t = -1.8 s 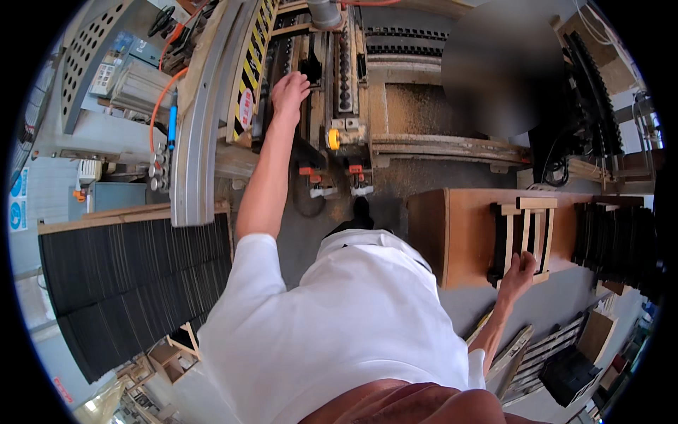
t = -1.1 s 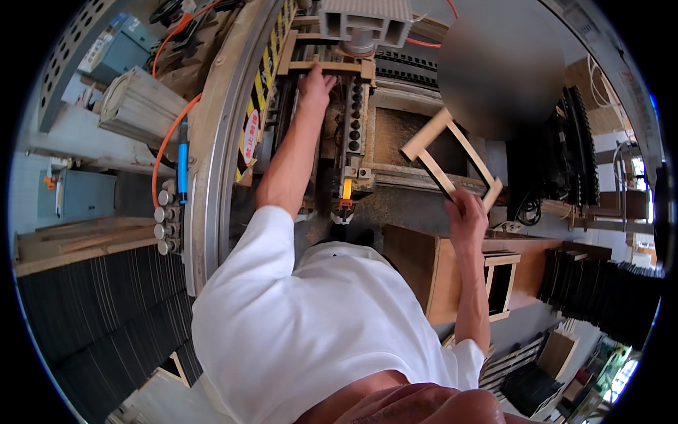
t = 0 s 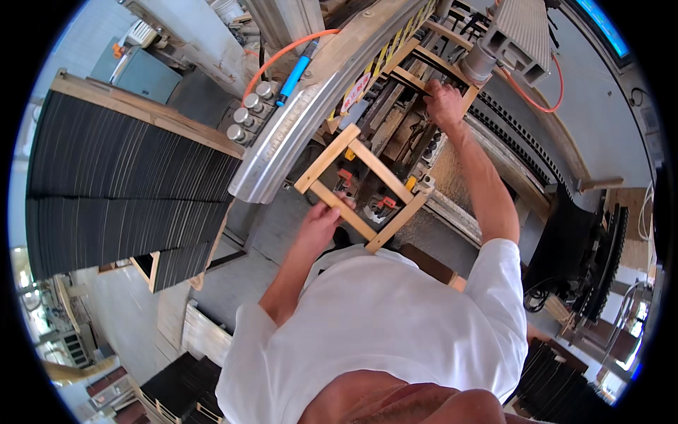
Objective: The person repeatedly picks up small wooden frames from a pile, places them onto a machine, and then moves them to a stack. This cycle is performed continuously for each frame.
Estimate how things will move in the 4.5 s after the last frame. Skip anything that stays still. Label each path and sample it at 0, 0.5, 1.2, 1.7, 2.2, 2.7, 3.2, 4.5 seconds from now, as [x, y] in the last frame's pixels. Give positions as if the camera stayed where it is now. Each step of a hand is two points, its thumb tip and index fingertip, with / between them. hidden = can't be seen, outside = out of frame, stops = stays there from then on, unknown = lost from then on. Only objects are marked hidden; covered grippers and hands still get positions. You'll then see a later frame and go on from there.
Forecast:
small wooden frame with black edges: [361, 188] [321, 206] [334, 202] [319, 207] [307, 222] [257, 247] [151, 295] [142, 270]
small wooden frame with black edges: [429, 77] [437, 56] [439, 46] [437, 43] [437, 40] [443, 46] stops
left hand: [339, 208]/[344, 195] [297, 220]/[302, 210] [315, 216]/[320, 211] [309, 222]/[310, 217] [301, 235]/[301, 230] [254, 262]/[254, 255] [144, 312]/[146, 302] [293, 253]/[295, 246]
right hand: [427, 98]/[430, 89] [440, 73]/[438, 65] [439, 56]/[433, 54] [434, 54]/[429, 52] [435, 55]/[430, 49] [437, 51]/[436, 44] [398, 67]/[405, 62] [463, 322]/[475, 321]

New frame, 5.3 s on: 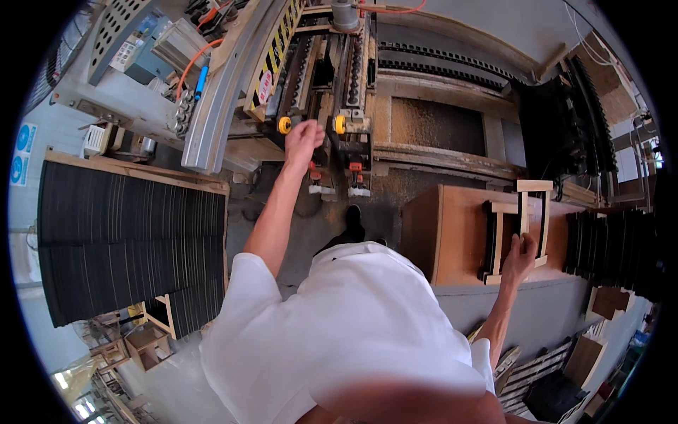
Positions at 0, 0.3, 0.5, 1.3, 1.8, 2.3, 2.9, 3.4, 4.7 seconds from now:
small wooden frame with black edges: [323, 20] [323, 20] [323, 24] [315, 63] [312, 113] [281, 181] [284, 193] [294, 196] [192, 334]
small wooden frame with black edges: [533, 224] [510, 207] [490, 186] [322, 55] [317, 46] [318, 32] [319, 20] [314, 19] [321, 17]
left hand: [314, 123]/[317, 122] [317, 50]/[323, 56] [318, 32]/[325, 42] [321, 88]/[323, 82] [306, 135]/[306, 128] [277, 207]/[278, 199] [273, 211]/[276, 208] [289, 207]/[292, 205] [188, 356]/[187, 347]
right hand: [517, 237]/[523, 235] [497, 222]/[505, 217] [480, 210]/[487, 205] [339, 80]/[335, 71] [327, 65]/[322, 57] [324, 47]/[320, 42] [324, 29]/[320, 28] [322, 30]/[319, 29] [282, 37]/[284, 32]

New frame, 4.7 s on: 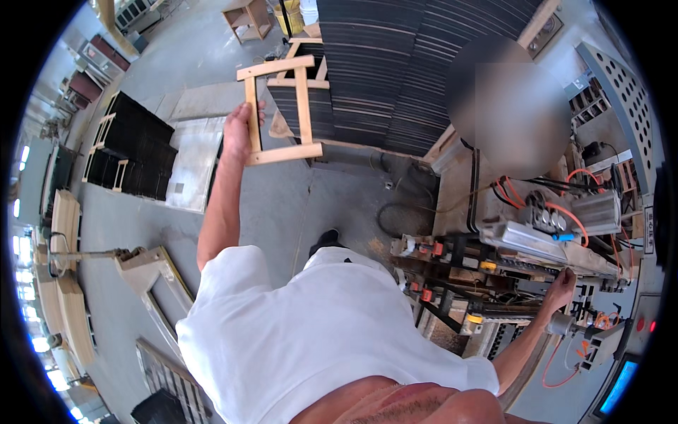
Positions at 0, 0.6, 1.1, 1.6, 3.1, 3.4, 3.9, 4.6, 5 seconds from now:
small wooden frame with black edges: [279, 110] [313, 68] [301, 68] stops
small wooden frame with black edges: [572, 291] [572, 291] [572, 291] [572, 291] [544, 300] [535, 305] [508, 306] [449, 265] [439, 249]
small wooden frame with black edges: hidden hidden outside outside [488, 400] [541, 326] [542, 312] [560, 295] [564, 292]
left hand: [250, 103]/[262, 102] [297, 56]/[299, 59] [356, 144]/[363, 147] [412, 273]/[414, 272] [536, 293]/[531, 291] [509, 303]/[512, 305] [492, 291]/[495, 290] [417, 248]/[421, 247] [411, 235]/[413, 234]
right hand: [562, 271]/[565, 271] [423, 266]/[429, 264] [412, 346]/[421, 349] [336, 410]/[338, 416] [450, 401]/[459, 404] [512, 329]/[519, 326] [520, 310]/[530, 306] [543, 297]/[549, 292] [556, 292]/[558, 288]

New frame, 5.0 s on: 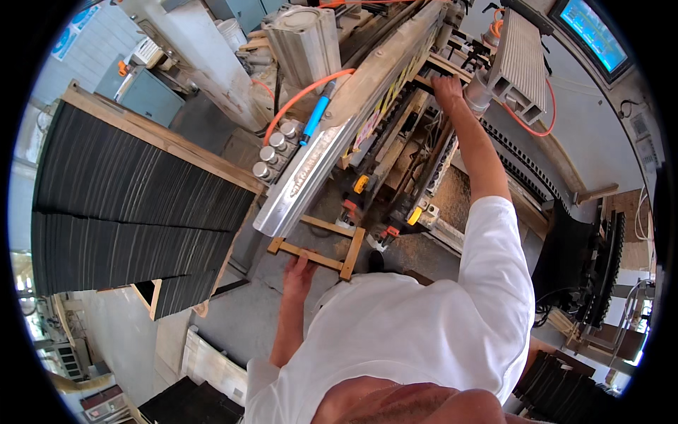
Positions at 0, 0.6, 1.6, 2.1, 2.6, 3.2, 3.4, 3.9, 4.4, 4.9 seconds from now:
small wooden frame with black edges: [317, 244] [339, 239] [296, 260] [170, 337] [145, 272] [136, 290] [137, 290] [144, 295] stops
small wooden frame with black edges: [485, 360] [485, 360] [485, 360] [485, 360] [485, 360] [485, 360] [485, 360] [485, 360] [483, 358] [513, 338]
left hand: [304, 255]/[307, 249] [326, 248]/[330, 245] [296, 274]/[293, 266] [167, 356]/[167, 345] [135, 280]/[140, 277] [165, 287]/[151, 280] [163, 287]/[150, 280] [292, 265]/[289, 255] [398, 184]/[398, 176] [436, 88]/[433, 98]
right hand: [441, 87]/[437, 83] [437, 88]/[435, 85] [438, 87]/[436, 80] [405, 98]/[407, 89] [333, 261]/[333, 254] [354, 269]/[354, 263] [367, 273]/[368, 267] [478, 308]/[488, 301] [466, 364]/[474, 361] [493, 350]/[501, 347]

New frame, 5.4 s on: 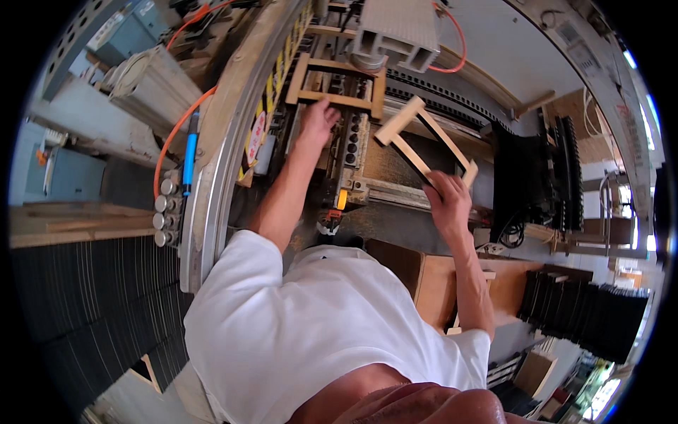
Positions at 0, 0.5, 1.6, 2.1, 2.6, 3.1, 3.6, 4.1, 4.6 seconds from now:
small wooden frame with black edges: [336, 86] [325, 111] [276, 255] [269, 263] [280, 255] [267, 270] [212, 345] [150, 389] [137, 354]
small wooden frame with black edges: [427, 146] [335, 105] [325, 53] [327, 48] [326, 45] [326, 41] [328, 47] [330, 53] [330, 53]
left hand: [326, 99]/[327, 99] [319, 130]/[322, 125] [267, 279]/[268, 267] [259, 279]/[260, 270] [272, 267]/[274, 261] [264, 277]/[262, 273] [214, 361]/[209, 354] [153, 409]/[150, 400] [129, 372]/[129, 376]
right hand: [432, 188]/[433, 176] [348, 134]/[343, 121] [330, 65]/[324, 59] [329, 56]/[325, 54] [322, 57]/[320, 51] [328, 50]/[328, 47] [331, 44]/[335, 35] [268, 165]/[270, 154] [298, 236]/[299, 229]

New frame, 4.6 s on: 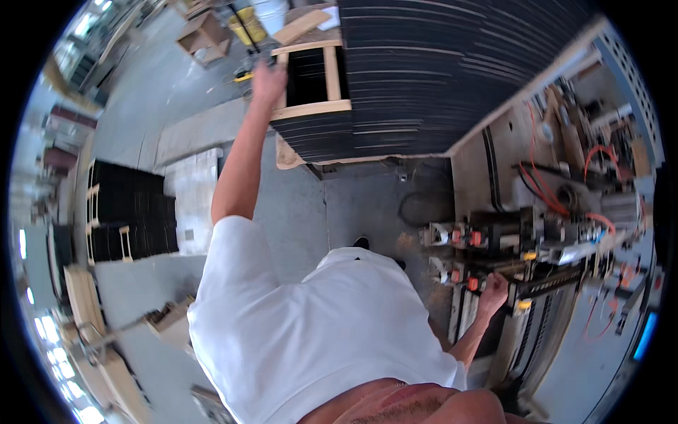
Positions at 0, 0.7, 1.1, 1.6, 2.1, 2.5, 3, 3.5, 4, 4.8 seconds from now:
small wooden frame with black edges: [309, 79] [327, 100] stops
small wooden frame with black edges: [586, 258] [586, 258] [586, 258] [586, 258] [582, 259] [568, 272] [553, 276] [518, 290] [483, 260] [482, 265]
small wooden frame with black edges: hidden [424, 415] [424, 417] [460, 420] [513, 382] [570, 299] [575, 274] [582, 260] [589, 254] [589, 252]
left hand: [281, 63]/[266, 61] [454, 246]/[457, 244] [488, 287]/[488, 283] [568, 260]/[560, 259] [577, 250]/[571, 251] [550, 271]/[550, 270] [543, 269]/[543, 268] [490, 281]/[491, 277] [460, 249]/[459, 247] [462, 257]/[461, 255]
right hand: [492, 276]/[495, 274] [429, 401]/[432, 405] [422, 412]/[426, 416] [456, 414]/[460, 415] [497, 384]/[505, 383] [557, 307]/[563, 301] [562, 280]/[570, 273] [573, 263]/[576, 258] [583, 255]/[585, 250] [579, 257]/[584, 248]

